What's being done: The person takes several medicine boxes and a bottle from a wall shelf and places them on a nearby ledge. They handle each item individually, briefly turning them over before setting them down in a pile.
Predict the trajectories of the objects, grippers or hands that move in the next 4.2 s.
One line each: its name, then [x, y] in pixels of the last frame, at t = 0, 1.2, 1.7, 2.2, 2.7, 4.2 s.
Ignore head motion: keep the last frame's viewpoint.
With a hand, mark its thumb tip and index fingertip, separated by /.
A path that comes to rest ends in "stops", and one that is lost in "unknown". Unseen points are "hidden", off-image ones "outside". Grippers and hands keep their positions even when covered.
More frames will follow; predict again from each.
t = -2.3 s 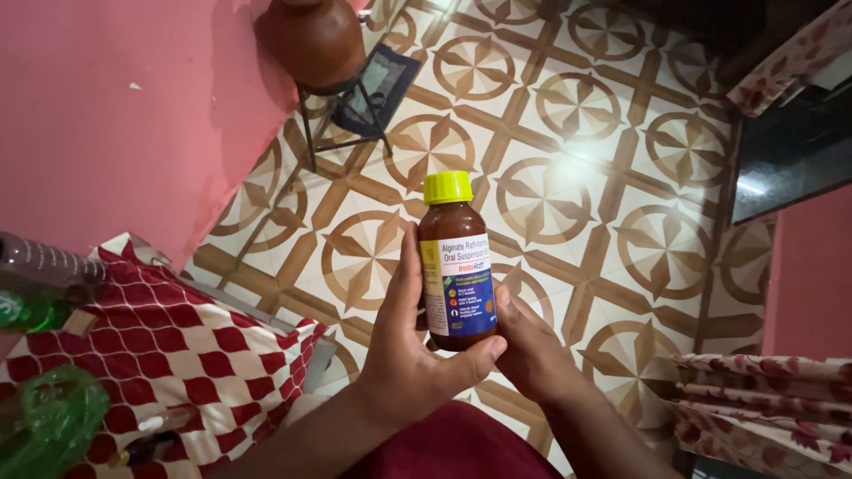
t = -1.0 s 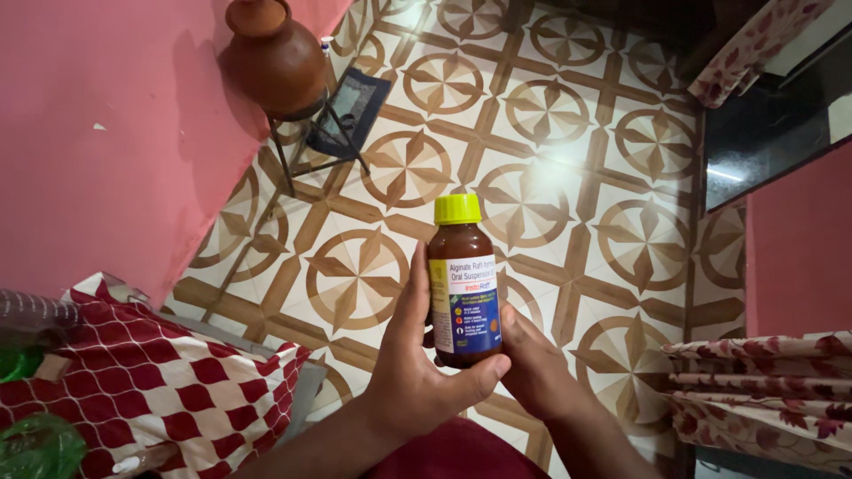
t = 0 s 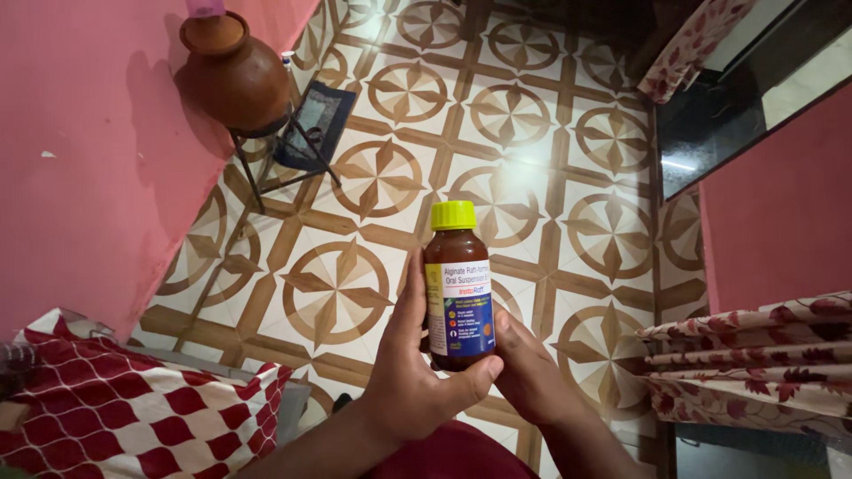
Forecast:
brown medicine bottle with yellow-green cap: [458, 289] [365, 264] [295, 249] [281, 184] [283, 127] [98, 38]
left hand: [492, 370]/[422, 250] [337, 284]/[332, 227] [244, 258]/[261, 222] [255, 177]/[285, 174] [241, 117]/[285, 104] [95, 62]/[55, 36]
right hand: [506, 310]/[453, 297] [408, 289]/[379, 272] [340, 257]/[310, 259] [321, 193]/[307, 182] [327, 140]/[315, 132] [128, 31]/[115, 38]

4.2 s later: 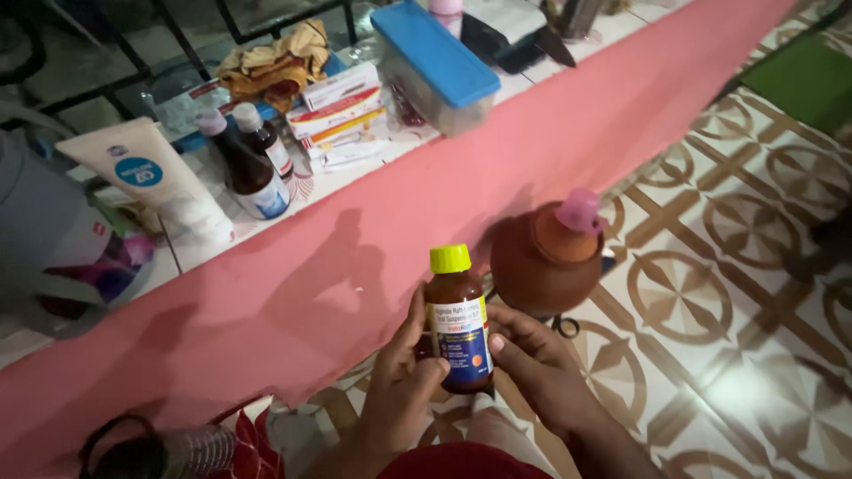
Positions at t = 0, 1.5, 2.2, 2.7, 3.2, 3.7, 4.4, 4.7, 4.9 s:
brown medicine bottle with yellow-green cap: [458, 321] [589, 32] [616, 6] outside outside outside outside stops
long plastic box with blue lid: [434, 61] [434, 61] [434, 61] [457, 70] [451, 67] [454, 58] [466, 44] [471, 36] [473, 34]
left hand: [437, 367]/[422, 290] [518, 196]/[497, 171] [511, 154]/[490, 128] [483, 129]/[472, 96] [468, 136]/[451, 104] stops
right hand: [494, 337]/[473, 311] [551, 159]/[494, 152] [552, 142]/[536, 113] [521, 92]/[523, 43] [502, 96]/[500, 50] [502, 82]/[517, 51] [494, 82]/[510, 52] [492, 83]/[514, 69] [498, 83]/[511, 78]

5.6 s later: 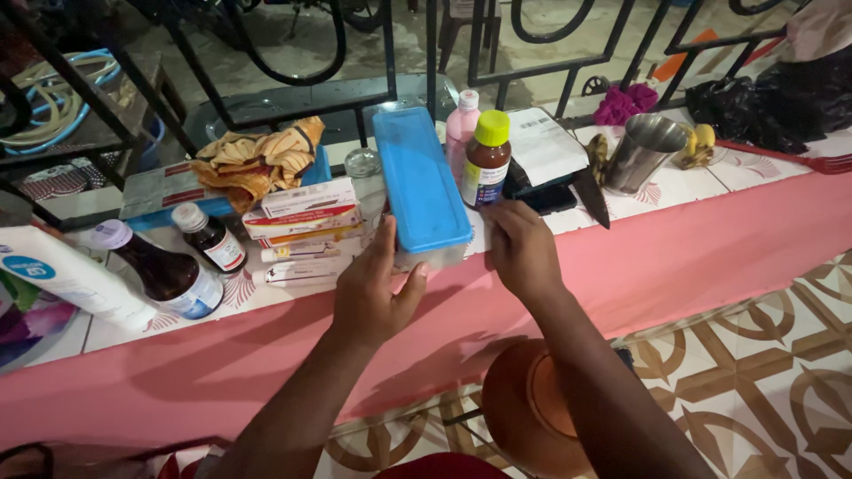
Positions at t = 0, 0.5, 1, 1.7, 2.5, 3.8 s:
long plastic box with blue lid: [421, 182] [419, 181] [437, 193] stops
left hand: [420, 269]/[387, 216] [425, 268]/[395, 221] [407, 325]/[389, 279] [379, 361]/[362, 322] [349, 380]/[334, 352] outside/[307, 470]
right hand: [498, 226]/[486, 212] [487, 290]/[489, 283] [487, 316]/[488, 308] [448, 326]/[448, 320] [430, 338]/[431, 331] [417, 471]/[416, 458]

